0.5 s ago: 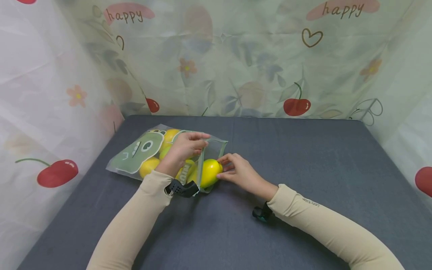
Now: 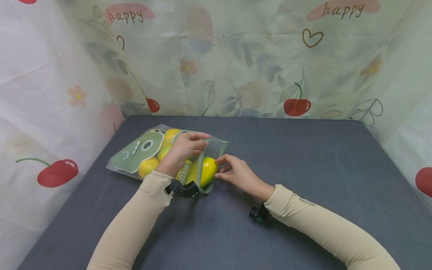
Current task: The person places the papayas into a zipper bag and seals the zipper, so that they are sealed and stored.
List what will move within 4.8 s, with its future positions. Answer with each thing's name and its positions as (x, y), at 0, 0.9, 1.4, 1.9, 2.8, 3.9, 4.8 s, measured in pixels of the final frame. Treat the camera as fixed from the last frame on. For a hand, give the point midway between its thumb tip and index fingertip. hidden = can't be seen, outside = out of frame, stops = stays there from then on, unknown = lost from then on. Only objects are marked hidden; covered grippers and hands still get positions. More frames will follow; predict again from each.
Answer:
yellow-green papaya: (204, 172) (202, 170) (202, 170) (201, 170) (205, 165) (208, 156) (208, 155)
left hand: (210, 140) (209, 140) (209, 140) (208, 139) (209, 135) (210, 125) (210, 128)
right hand: (215, 168) (212, 169) (212, 169) (212, 169) (215, 173) (209, 178) (209, 176)

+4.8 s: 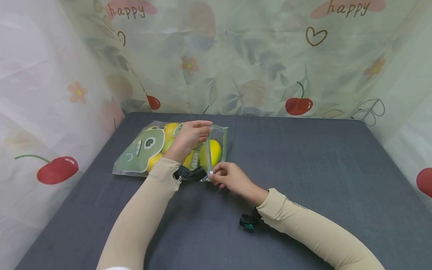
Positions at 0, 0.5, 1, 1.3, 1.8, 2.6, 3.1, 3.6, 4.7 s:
clear zipper bag with green cartoon print: (172, 150) (173, 151) (173, 151) (173, 151) (173, 151) (173, 150) (176, 152) (185, 157) (194, 158)
yellow-green papaya: (210, 154) (211, 153) (211, 153) (211, 153) (211, 153) (211, 152) (212, 149) (218, 151) (225, 153)
left hand: (212, 127) (205, 140) (204, 181) (209, 193) (210, 180) (209, 179) (212, 184) (217, 193) (222, 199)
right hand: (210, 175) (212, 176) (213, 176) (213, 176) (212, 177) (212, 175) (219, 163) (233, 148) (247, 140)

